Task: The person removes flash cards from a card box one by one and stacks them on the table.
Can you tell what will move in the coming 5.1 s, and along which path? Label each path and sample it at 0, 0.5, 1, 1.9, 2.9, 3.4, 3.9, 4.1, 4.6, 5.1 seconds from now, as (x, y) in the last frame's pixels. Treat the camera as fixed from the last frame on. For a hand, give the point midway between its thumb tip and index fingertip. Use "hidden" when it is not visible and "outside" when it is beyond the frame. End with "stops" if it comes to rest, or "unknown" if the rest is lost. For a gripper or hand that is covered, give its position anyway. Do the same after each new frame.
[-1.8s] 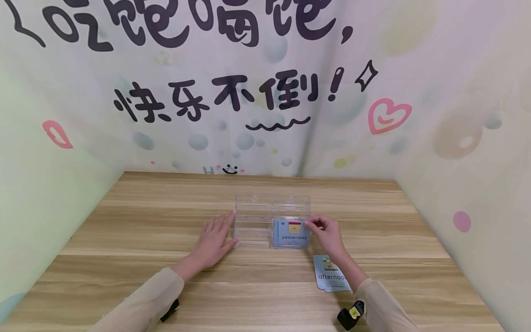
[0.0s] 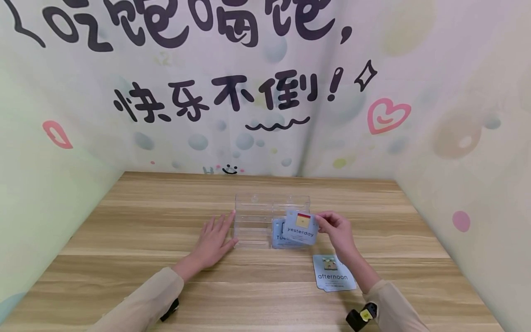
blue "yesterday" flash card: (301, 228) (304, 232) (308, 236) (318, 245) (330, 263) (333, 268) (334, 271) stops
right hand: (315, 217) (317, 220) (320, 223) (329, 232) (339, 247) (341, 251) stops

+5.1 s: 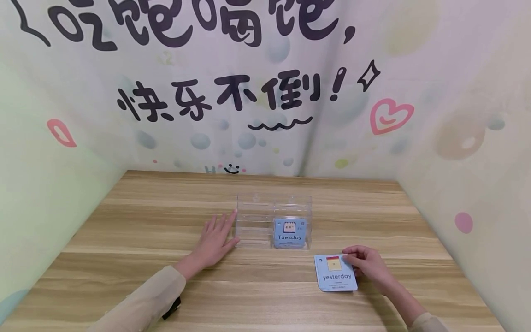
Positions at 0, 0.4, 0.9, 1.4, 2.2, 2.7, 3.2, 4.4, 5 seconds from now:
right hand: (341, 254) (340, 257) (341, 258) (344, 255) (339, 243) (332, 244) (327, 238) (316, 236) unknown

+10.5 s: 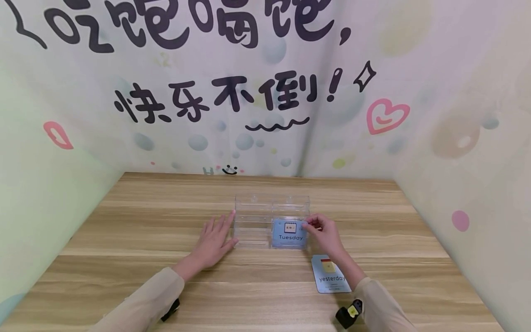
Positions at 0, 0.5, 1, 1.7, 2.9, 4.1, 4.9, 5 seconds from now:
blue "Tuesday" flash card: (291, 233) (293, 231) (296, 230) (300, 239) (315, 252) (326, 260) stops
right hand: (303, 223) (306, 221) (306, 217) (307, 222) (322, 233) (332, 240) (334, 243) (335, 244)

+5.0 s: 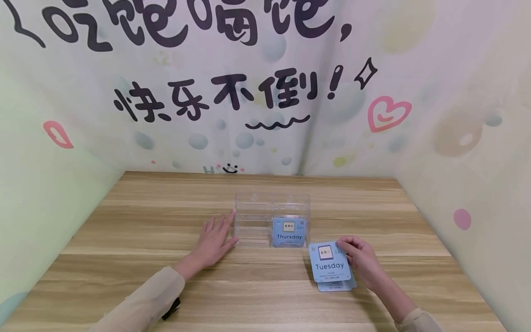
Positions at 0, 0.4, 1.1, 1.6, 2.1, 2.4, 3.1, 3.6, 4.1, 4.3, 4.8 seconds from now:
blue "Tuesday" flash card: (329, 262) (331, 264) (334, 267) (334, 270) (335, 271) (335, 271) (334, 272) (330, 274) stops
right hand: (336, 243) (337, 245) (340, 247) (340, 249) (340, 251) (340, 252) (342, 252) (347, 252) (349, 242) (349, 237) (342, 233)

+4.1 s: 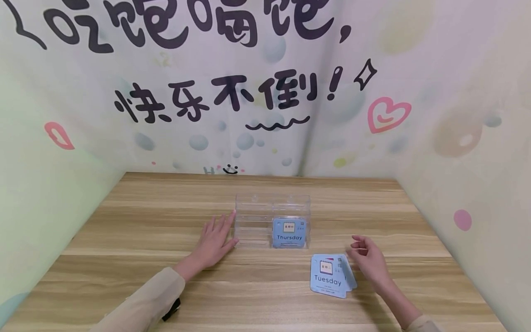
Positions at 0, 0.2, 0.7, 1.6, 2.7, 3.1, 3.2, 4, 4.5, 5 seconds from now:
right hand: (349, 242) (349, 238) (342, 234) (328, 237) (318, 236) (315, 236) unknown

